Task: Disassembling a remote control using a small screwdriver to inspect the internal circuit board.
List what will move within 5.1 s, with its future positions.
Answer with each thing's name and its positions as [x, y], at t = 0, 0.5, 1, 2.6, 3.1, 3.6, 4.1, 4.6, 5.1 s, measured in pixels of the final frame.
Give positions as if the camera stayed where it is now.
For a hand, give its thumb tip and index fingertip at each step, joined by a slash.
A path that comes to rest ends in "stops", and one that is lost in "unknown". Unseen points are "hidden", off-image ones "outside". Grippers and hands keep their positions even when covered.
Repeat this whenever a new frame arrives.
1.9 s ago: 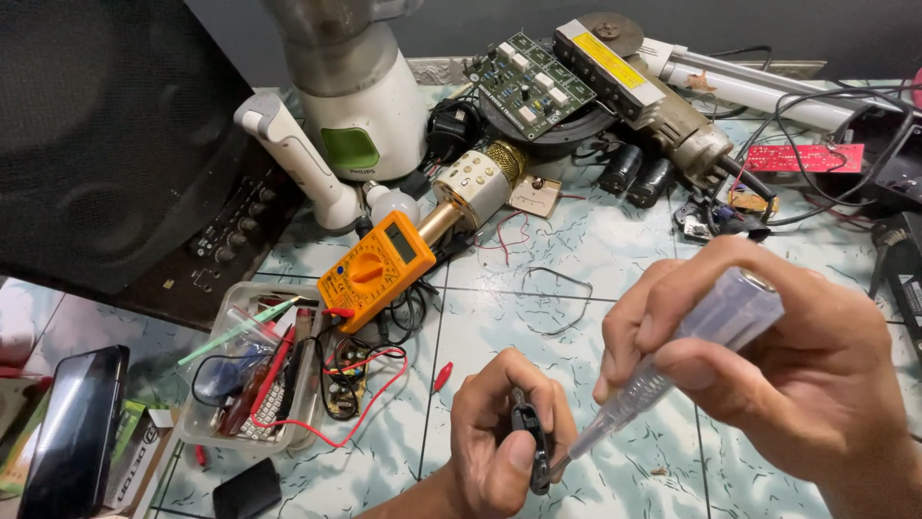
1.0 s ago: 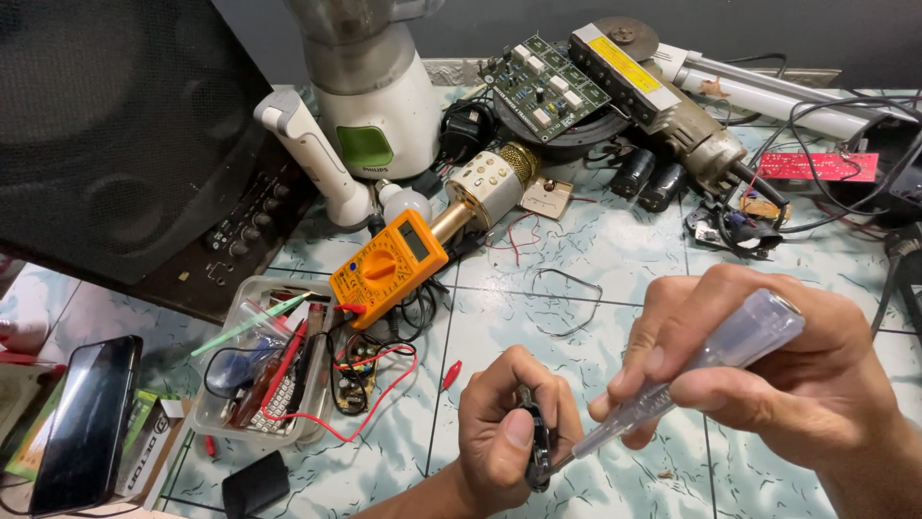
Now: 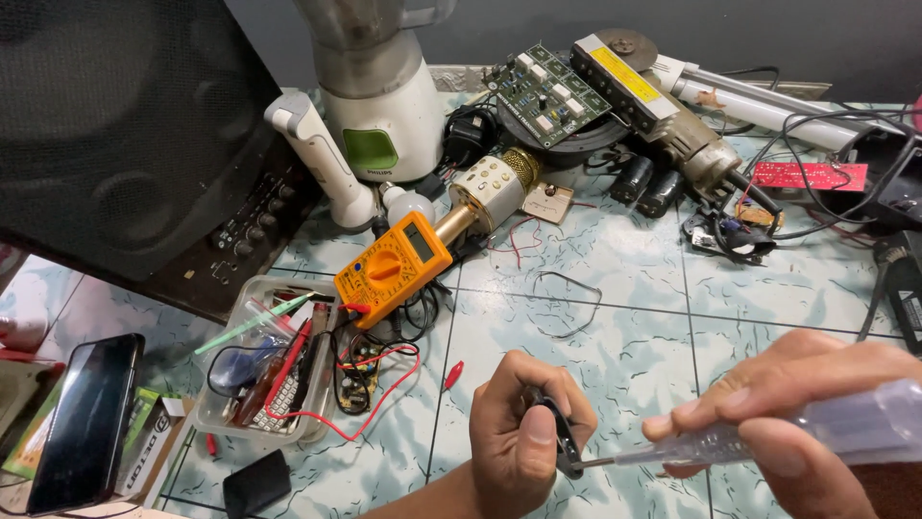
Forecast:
black remote control: [559, 432] [544, 406] [555, 398] [590, 402] [583, 401] [581, 391] [586, 387] [568, 379] [561, 381]
clear-handled screwdriver: [735, 441] [750, 464] [753, 428] [669, 487] [682, 464] [676, 430] [660, 422] [624, 419] [601, 421]
left hand: [551, 409]/[558, 405] [530, 393]/[528, 384] [541, 390]/[538, 379] [629, 446]/[586, 419] [610, 448]/[588, 418] [595, 418]/[599, 423] [611, 426]/[594, 411] [609, 414]/[589, 412] [600, 422]/[590, 417]
right hand: [759, 409]/[725, 395] outside/[797, 434] [847, 452]/[791, 398] outside/[661, 456] [616, 444]/[606, 433] [643, 423]/[618, 421] [678, 387]/[632, 404] [652, 368]/[610, 403] [647, 375]/[591, 400]

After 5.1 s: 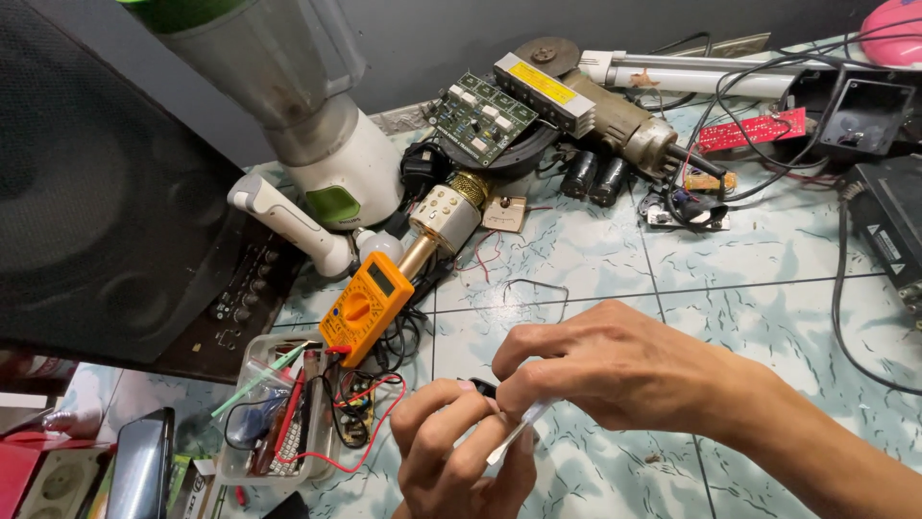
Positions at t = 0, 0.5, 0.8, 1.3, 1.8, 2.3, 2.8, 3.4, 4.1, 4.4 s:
black remote control: [484, 389] [479, 392] [488, 400] [502, 429] [508, 423] [516, 412] [520, 414] [517, 411] stops
clear-handled screwdriver: [527, 421] [522, 412] [543, 379] [616, 393] [573, 431] [576, 452] [558, 471] [555, 461] [555, 464] [562, 465]
left hand: [524, 422]/[510, 419] [527, 405]/[495, 416] [520, 410]/[491, 416] [514, 448]/[505, 457] [476, 454]/[495, 441] [486, 435]/[501, 433] [492, 436]/[503, 434] [493, 437]/[504, 437] [504, 436]/[508, 437] [486, 444]/[512, 438]
right hand: [573, 369]/[510, 402] [562, 368]/[504, 401] [532, 373]/[505, 384] [562, 412]/[557, 408] [525, 449]/[521, 410] [557, 459]/[532, 426] [620, 462]/[566, 434] [610, 465]/[542, 423] [628, 486]/[547, 417] [649, 475]/[556, 429]

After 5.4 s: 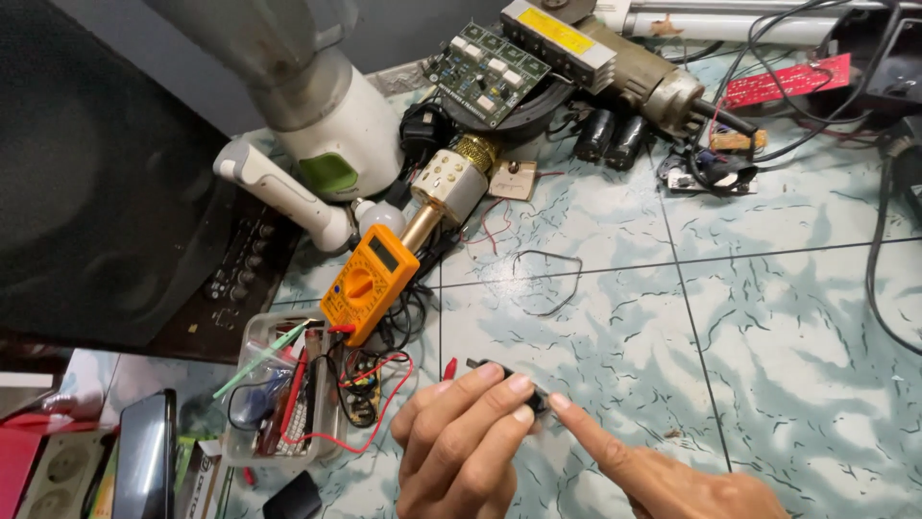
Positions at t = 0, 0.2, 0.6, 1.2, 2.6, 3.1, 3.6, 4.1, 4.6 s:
black remote control: [527, 391] [532, 389] [511, 384] [557, 347] [570, 329] [587, 336] [587, 358] [600, 383] [600, 389]
clear-handled screwdriver: [597, 438] [601, 439] [625, 317] [658, 269] stops
left hand: [505, 417]/[526, 415] [515, 411]/[525, 417] [525, 399]/[491, 395] [507, 290]/[483, 258] [520, 301]/[526, 290] [542, 301]/[550, 267] [540, 303]/[558, 264] [559, 316]/[561, 290] [564, 322]/[565, 306]
right hand: [646, 478]/[573, 400] [667, 462]/[593, 397] [630, 338]/[655, 346] [577, 290]/[550, 267] [562, 353]/[568, 294] [576, 336]/[575, 289] [606, 288]/[592, 273] [579, 325]/[558, 278] [585, 335]/[564, 301]

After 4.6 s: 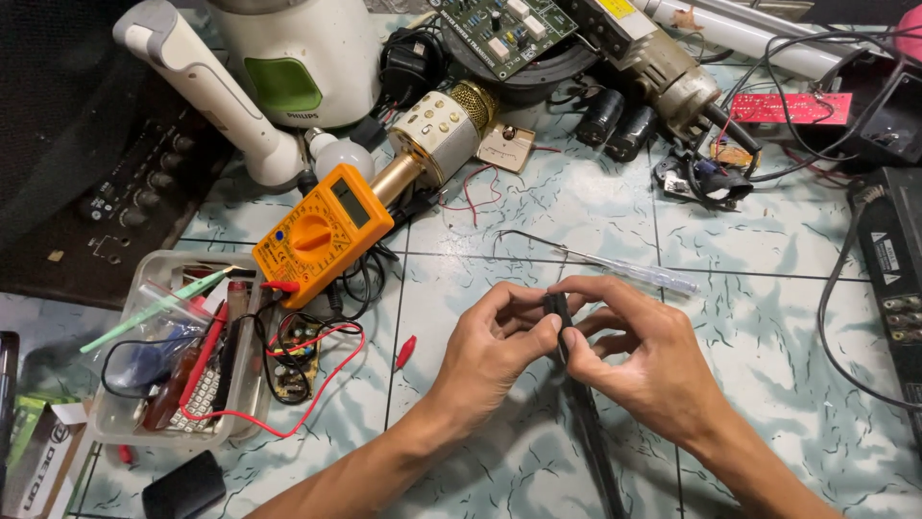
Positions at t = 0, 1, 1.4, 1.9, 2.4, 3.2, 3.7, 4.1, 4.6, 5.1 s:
black remote control: [583, 399] [567, 383] [567, 376] [570, 365] [571, 368] [568, 369] [569, 369] [563, 364] [557, 349] [564, 348]
left hand: [558, 323]/[552, 303] [533, 295]/[530, 281] [537, 294]/[534, 272] [565, 321]/[583, 292] [563, 329]/[582, 304] [563, 330]/[578, 318] [561, 334]/[580, 315] [558, 323]/[573, 290] [549, 310]/[562, 273] [563, 324]/[579, 277]
right hand: [573, 338]/[554, 298] [562, 359]/[546, 300] [562, 354]/[549, 295] [571, 342]/[554, 283] [572, 347]/[554, 290] [566, 347]/[549, 297] [568, 350]/[551, 290] [570, 351]/[565, 279] [561, 344]/[546, 316] [568, 338]/[544, 324]

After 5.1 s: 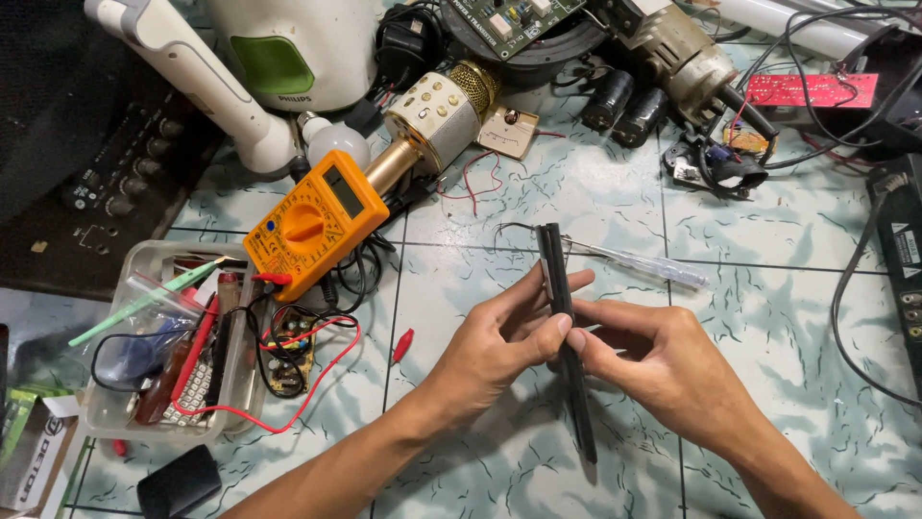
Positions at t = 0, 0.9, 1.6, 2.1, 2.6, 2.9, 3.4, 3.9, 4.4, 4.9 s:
black remote control: [568, 345] [562, 354] [556, 312] [506, 298] [513, 307] [511, 302] [504, 319] [498, 327] [496, 339] [501, 351]
clear-handled screwdriver: [637, 262] [637, 262] [638, 263] [586, 285] [571, 302] [566, 303] [558, 315] [609, 323] [622, 327] [631, 332]
left hand: [567, 321]/[584, 271] [573, 336]/[584, 285] [545, 294]/[550, 256] [515, 262]/[523, 253] [514, 258]/[534, 270] [481, 237]/[542, 264] [469, 237]/[538, 238] [469, 244]/[535, 245] [472, 254]/[536, 259] [481, 262]/[548, 268]
right hand: [571, 334]/[547, 318] [572, 342]/[551, 357] [616, 267]/[624, 227] [606, 305]/[581, 276] [579, 311]/[561, 292] [588, 318]/[554, 292] [555, 319]/[542, 308] [527, 334]/[534, 308] [523, 342]/[531, 314] [527, 359]/[546, 333]

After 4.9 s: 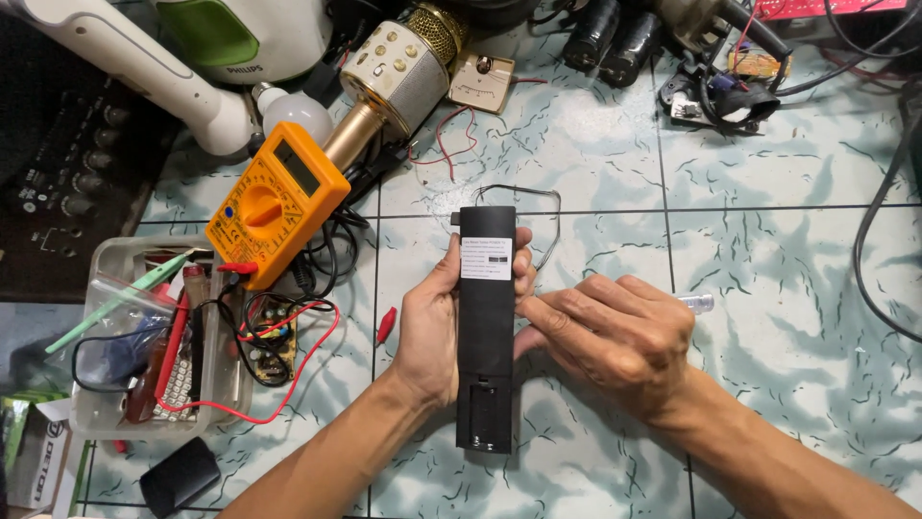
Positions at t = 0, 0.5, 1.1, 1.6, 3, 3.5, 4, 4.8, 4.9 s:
black remote control: [486, 327] [483, 302] [483, 309] [482, 311] [481, 308] [483, 314] stops
clear-handled screwdriver: [612, 303] [545, 301] [545, 308] [544, 312] [532, 310] [538, 314] [538, 314] [533, 321] [536, 325]
left hand: [457, 234]/[531, 234] [449, 214]/[521, 219] stops
right hand: [505, 337]/[528, 306] [548, 321]/[528, 296] [548, 320]/[548, 328] [548, 327]/[527, 315] [557, 329]/[538, 305] [567, 330]/[544, 303] [559, 328]/[539, 309] [560, 337]/[537, 315] [552, 339]/[531, 329]

